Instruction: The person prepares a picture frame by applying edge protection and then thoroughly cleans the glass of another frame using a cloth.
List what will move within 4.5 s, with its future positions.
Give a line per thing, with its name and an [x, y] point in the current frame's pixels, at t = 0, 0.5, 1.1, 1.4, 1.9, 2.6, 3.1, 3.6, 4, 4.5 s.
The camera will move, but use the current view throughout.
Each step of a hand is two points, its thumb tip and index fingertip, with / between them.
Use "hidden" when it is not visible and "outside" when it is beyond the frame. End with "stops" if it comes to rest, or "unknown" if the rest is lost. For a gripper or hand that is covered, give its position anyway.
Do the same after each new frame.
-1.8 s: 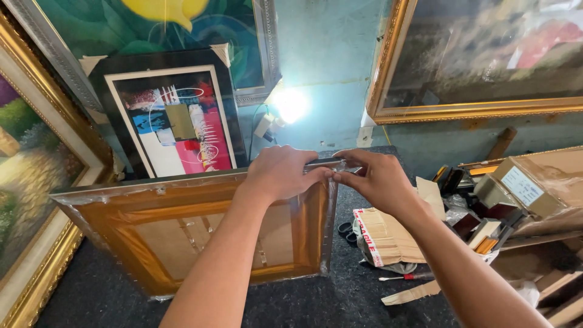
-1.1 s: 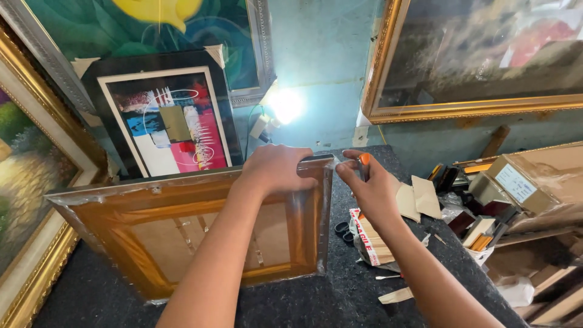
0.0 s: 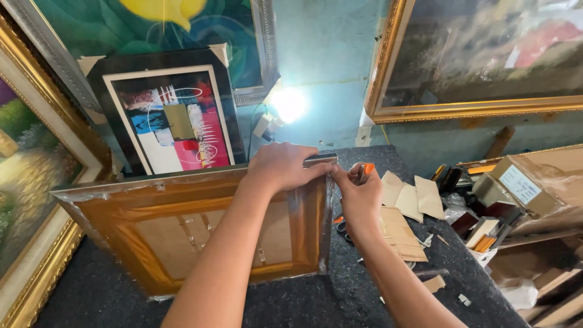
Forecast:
black-framed blue and orange abstract picture: [205, 230] [206, 229] [207, 228] [207, 228] [205, 231] [206, 231] [205, 231] [205, 235] [197, 261] [246, 300]
metal stapler with orange tips: [355, 190] [353, 205] [353, 221] [343, 205] [335, 185] [339, 199] [341, 202] [362, 247] [391, 283] [384, 286]
left hand: [329, 161]/[314, 158] [327, 162]/[309, 166] [332, 163]/[305, 173] [331, 162]/[306, 170] [328, 163]/[309, 166] [333, 171]/[312, 165] [332, 172]/[307, 176] [328, 196]/[314, 169] [336, 238]/[336, 201] [368, 324]/[377, 306]
right hand: [333, 167]/[346, 175] [350, 181]/[346, 171] [362, 181]/[360, 199] [352, 186]/[339, 174] [330, 183]/[335, 175] [329, 181]/[333, 168] [331, 181]/[334, 171] [367, 219]/[362, 213] [381, 268]/[391, 258] [363, 268]/[359, 280]

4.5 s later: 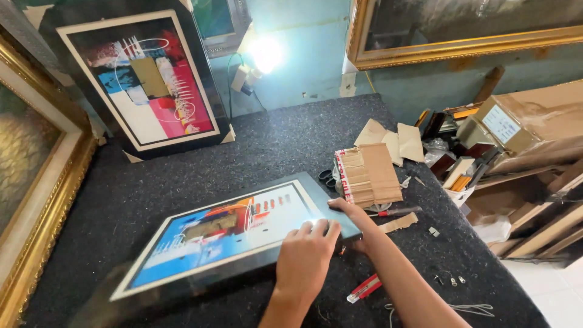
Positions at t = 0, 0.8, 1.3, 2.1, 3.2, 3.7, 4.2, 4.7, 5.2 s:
cardboard piece with fragile tape: [368, 176] [368, 176] [370, 169] [363, 137] [358, 153] stops
grey cloth: hidden [376, 202] [376, 202] [370, 170] [244, 248] [164, 285] [260, 187] [154, 212] [206, 269]
left hand: [327, 242]/[336, 227] [319, 273]/[290, 239] [320, 271]/[290, 239] [320, 266]/[290, 239] [173, 272]/[177, 268] [128, 276]/[124, 255] [120, 271]/[122, 259] [115, 270]/[120, 256] [116, 274]/[113, 258]
right hand: [329, 201]/[328, 212] [397, 213]/[387, 214] [392, 156]/[391, 163] [393, 133]/[382, 159] [256, 223]/[279, 204] [107, 311]/[131, 268] [225, 189]/[232, 172] [117, 215]/[125, 198] [163, 277]/[164, 253]

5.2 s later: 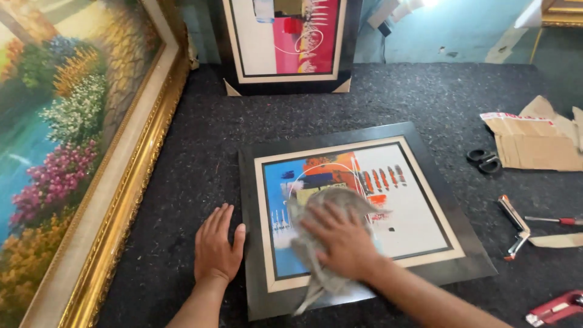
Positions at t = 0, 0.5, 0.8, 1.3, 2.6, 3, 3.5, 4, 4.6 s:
grey cloth: [335, 241] [328, 189] [294, 279] [464, 233] [258, 170] [289, 251] [381, 173] [363, 276] [353, 270]
left hand: [241, 226]/[231, 205] [236, 224]/[233, 207] [234, 228]/[232, 208] [245, 226]/[235, 208] [229, 221]/[230, 213] [234, 224]/[231, 208] [247, 226]/[233, 209] stops
right hand: [306, 244]/[299, 213] [305, 192]/[311, 165] [269, 298]/[262, 262] [431, 220]/[445, 195] [230, 173]/[232, 155] [272, 262]/[261, 232] [351, 169]/[361, 149] [338, 284]/[330, 248] [323, 265]/[326, 233]

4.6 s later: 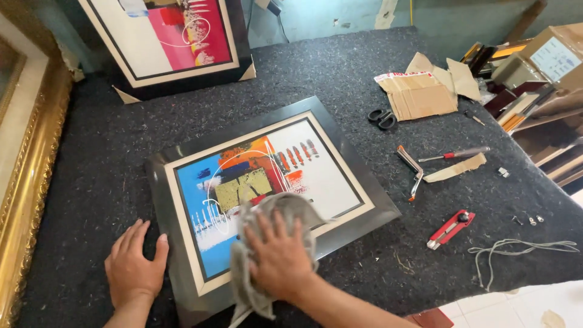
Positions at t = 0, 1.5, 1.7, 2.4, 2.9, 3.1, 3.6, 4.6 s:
grey cloth: [273, 248] [209, 150] [172, 164] [199, 273] [377, 210] [370, 207] [232, 287] [268, 130]
left hand: [164, 236]/[149, 223] [160, 235]/[145, 220] [159, 235]/[142, 221] [145, 244]/[127, 223] [163, 242]/[134, 227] [164, 240]/[134, 227] [159, 241]/[133, 226] [154, 233]/[138, 222]
right hand: [240, 252]/[244, 220] [181, 150]/[191, 126] [146, 172]/[141, 151] [178, 301]/[155, 267] [358, 210]/[356, 182] [343, 209]/[352, 179] [208, 317]/[192, 280] [238, 131]/[246, 110]

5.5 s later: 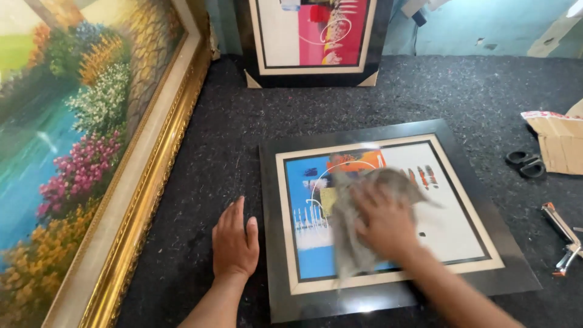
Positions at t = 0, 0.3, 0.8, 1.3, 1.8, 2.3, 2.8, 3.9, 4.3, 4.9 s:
black-framed blue and orange abstract picture: [381, 212] [381, 212] [381, 212] [381, 212] [381, 212] [381, 212] [381, 212] [381, 212] [381, 212] [394, 217]
grey cloth: [375, 219] [392, 142] [293, 227] [491, 238] [313, 285] [515, 283] [452, 154] [437, 278] [512, 249] outside
left hand: [251, 219]/[242, 200] [253, 220]/[244, 200] [250, 221]/[243, 199] [270, 225]/[248, 202] [266, 225]/[248, 203] [267, 224]/[249, 206] [267, 216]/[250, 202] [254, 219]/[245, 203] [263, 221]/[249, 204] [296, 218]/[262, 216]
right hand: [351, 221]/[351, 190] [365, 134]/[373, 120] [262, 246]/[254, 218] [457, 229]/[462, 199] [277, 305]/[270, 266] [477, 270]/[483, 235] [421, 146]/[434, 125] [405, 284]/[391, 246] [490, 234]/[483, 219] [556, 209]/[541, 183]

